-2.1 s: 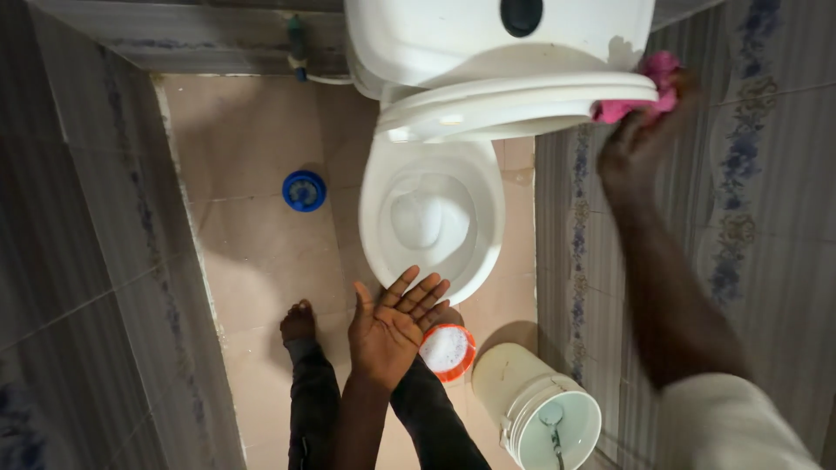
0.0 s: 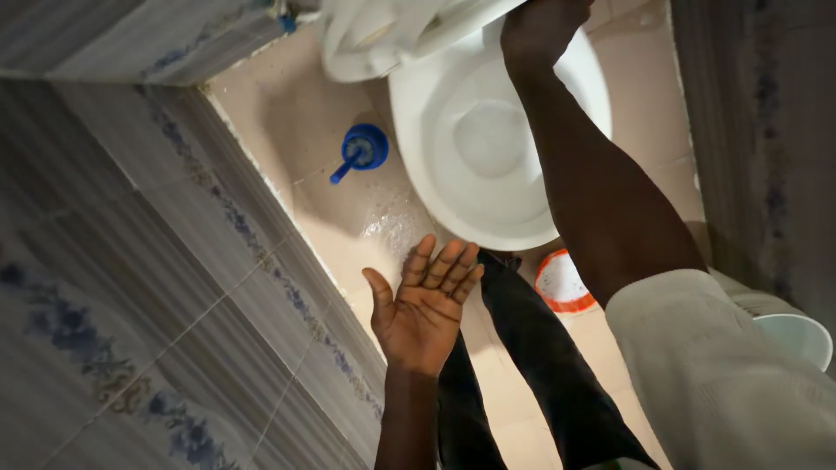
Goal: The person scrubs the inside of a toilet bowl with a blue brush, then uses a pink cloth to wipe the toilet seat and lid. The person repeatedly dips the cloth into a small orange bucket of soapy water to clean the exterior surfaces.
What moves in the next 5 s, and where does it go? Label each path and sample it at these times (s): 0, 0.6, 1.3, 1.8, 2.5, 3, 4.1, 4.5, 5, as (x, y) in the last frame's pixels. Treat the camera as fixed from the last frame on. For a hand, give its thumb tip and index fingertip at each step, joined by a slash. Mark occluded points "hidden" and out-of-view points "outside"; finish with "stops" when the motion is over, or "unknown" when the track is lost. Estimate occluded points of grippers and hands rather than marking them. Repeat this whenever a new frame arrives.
pink cloth: hidden (429, 54) (482, 13) (497, 15) (527, 10) (466, 12) outside outside (484, 37)
left hand: (365, 272)/(432, 237) (342, 294)/(406, 260) (338, 293)/(402, 262) (337, 285)/(399, 251) (356, 280)/(426, 249) (356, 285)/(427, 251) (360, 281)/(426, 250) (355, 286)/(419, 252) (342, 300)/(395, 271)
right hand: (521, 5)/(527, 7) (427, 60)/(427, 70) outside/(439, 29) outside/(524, 12) outside (449, 34)/(473, 22) outside outside (454, 68)/(434, 31)

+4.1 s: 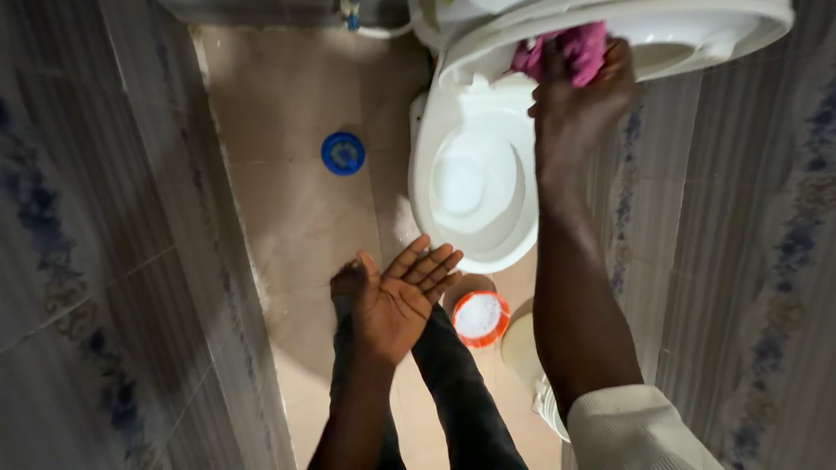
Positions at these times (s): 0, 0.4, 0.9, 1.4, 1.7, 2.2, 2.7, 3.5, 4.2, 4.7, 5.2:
pink cloth: (567, 54) (676, 79) (513, 100) (428, 143) (413, 125) (416, 263) (510, 264) (516, 183) (513, 125) (523, 225) (477, 134)
white toilet seat: (620, 42) (620, 42) (620, 42) (620, 42) (620, 42) (524, 172) (521, 145) (514, 97) (561, 90) (545, 97) (494, 126)
left hand: (361, 258)/(425, 242) (355, 261)/(420, 242) (331, 274)/(391, 256) (320, 260)/(374, 241) (321, 254)/(377, 233) (442, 174)/(481, 163) (435, 138)/(465, 131) (458, 115)/(429, 87) (481, 129)/(434, 89) (480, 129)/(456, 89) (454, 132)/(487, 119)
right hand: (551, 53)/(566, 61) (602, 78)/(627, 51) (483, 113)/(480, 84) (420, 165)/(413, 162) (402, 150)/(392, 128) (414, 274)/(405, 256) (502, 271)/(522, 247) (509, 189)/(526, 170) (517, 119)/(529, 107) (529, 209)/(516, 214) (439, 126)/(484, 115)

